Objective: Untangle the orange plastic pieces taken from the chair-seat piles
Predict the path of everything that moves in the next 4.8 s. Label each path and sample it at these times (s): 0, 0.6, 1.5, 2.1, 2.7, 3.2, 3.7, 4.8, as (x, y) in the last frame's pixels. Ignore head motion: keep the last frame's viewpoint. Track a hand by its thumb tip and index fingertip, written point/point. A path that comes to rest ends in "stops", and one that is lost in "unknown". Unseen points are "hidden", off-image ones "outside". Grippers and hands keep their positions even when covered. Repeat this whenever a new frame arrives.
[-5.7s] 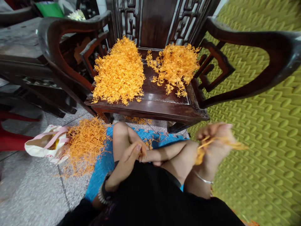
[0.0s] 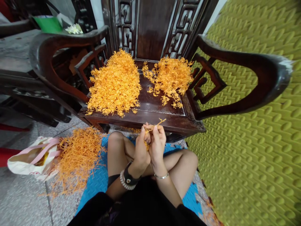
orange plastic sprig: (150, 131) (150, 146) hidden hidden hidden hidden hidden hidden
orange plastic sprig: hidden hidden hidden (149, 139) (151, 153) (149, 161) (132, 160) (145, 165)
left hand: (143, 126)/(144, 137) (118, 75)/(121, 76) (115, 137)/(116, 133) (105, 153)/(103, 148) (155, 164)/(153, 144) (147, 154)/(151, 154) (109, 148)/(118, 147) (35, 184)/(60, 180)
right hand: (158, 125)/(154, 130) (152, 142)/(151, 148) unknown

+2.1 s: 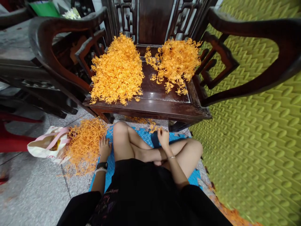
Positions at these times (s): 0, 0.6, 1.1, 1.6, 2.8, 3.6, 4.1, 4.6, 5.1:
orange plastic sprig: (153, 128) (155, 138) (152, 145) (136, 143) (148, 147) (144, 133) (149, 162) (140, 157) (152, 149)
left hand: (111, 142)/(110, 137) (158, 147)/(157, 130) (151, 139)/(155, 139) (114, 131)/(122, 131) (50, 153)/(71, 154) (127, 138)/(134, 145) (140, 154)/(141, 154) (114, 137)/(122, 143) (117, 135)/(120, 133)
right hand: (156, 129)/(157, 130) (159, 137)/(160, 143) (161, 141)/(157, 125) (154, 156)/(157, 163) (170, 150)/(164, 150) (151, 151)/(147, 149) (149, 164)/(141, 155) (143, 158)/(139, 164) (144, 150)/(146, 151)

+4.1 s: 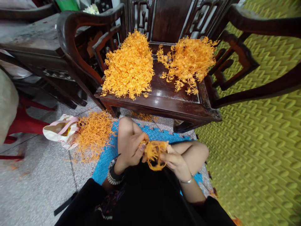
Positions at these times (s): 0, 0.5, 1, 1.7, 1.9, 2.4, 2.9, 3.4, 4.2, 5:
orange plastic sprig: (154, 154) (146, 148) (158, 142) (154, 145) (150, 150) (154, 148) (158, 153) (161, 153) (169, 135) (172, 124)
left hand: (147, 145)/(146, 146) (123, 127)/(129, 134) (126, 125)/(128, 124) (144, 137)/(136, 148) (138, 135)/(134, 147) (144, 142)/(145, 150) (151, 143)/(149, 156) unknown
right hand: (155, 154)/(147, 147) (150, 148)/(145, 154) (150, 142)/(152, 144) (150, 140)/(150, 147) (148, 145)/(150, 156) (152, 143)/(155, 154) (158, 144)/(160, 157) (167, 145)/(168, 163) (169, 128)/(164, 141) (165, 126)/(162, 119)

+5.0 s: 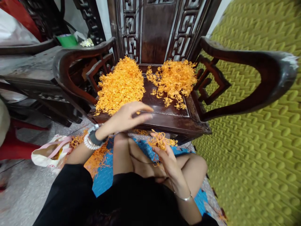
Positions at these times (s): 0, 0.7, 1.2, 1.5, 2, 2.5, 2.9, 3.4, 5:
orange plastic sprig: (161, 142) (164, 155) (154, 159) (148, 161) (137, 172) (168, 159) (173, 155) (171, 158) hidden
right hand: (154, 145)/(152, 137) (162, 164)/(160, 169) (161, 169)/(159, 175) (150, 166)/(152, 173) (140, 181)/(151, 192) (173, 163)/(172, 174) (184, 151)/(182, 164) (183, 154)/(181, 167) unknown

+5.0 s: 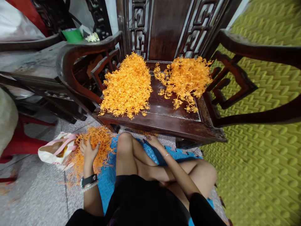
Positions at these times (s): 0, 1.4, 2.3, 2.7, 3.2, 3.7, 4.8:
orange plastic sprig: hidden (150, 155) (165, 175) (173, 154) (158, 161) (142, 160) (154, 165)
left hand: (97, 142)/(90, 137) (139, 152)/(137, 138) (152, 193)/(141, 188) (160, 173)/(153, 144) (162, 162)/(162, 153) (150, 156)/(145, 148) (152, 165)/(149, 170)

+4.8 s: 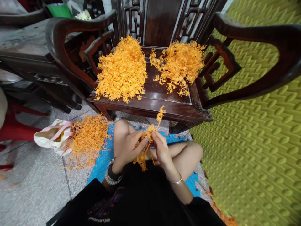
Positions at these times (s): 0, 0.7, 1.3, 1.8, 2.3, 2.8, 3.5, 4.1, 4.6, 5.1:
orange plastic sprig: (149, 138) (192, 147) (167, 140) (167, 148) (173, 150) (195, 156) (152, 143) (155, 137) (144, 151) (170, 160)
left hand: (148, 138)/(145, 143) (105, 129)/(106, 139) (149, 137)/(153, 140) (146, 136)/(142, 146) (139, 138)/(141, 147) (114, 136)/(124, 135) (133, 132)/(134, 139) (132, 138)/(139, 139) (139, 142)/(140, 149) (72, 121)/(90, 136)
right hand: (151, 132)/(148, 138) (213, 135)/(198, 148) (161, 133)/(163, 136) (163, 137)/(156, 152) (168, 141)/(162, 158) (197, 144)/(188, 159) (157, 144)/(165, 163) (155, 141)/(155, 146) (148, 156)/(157, 170) (177, 153)/(175, 169)

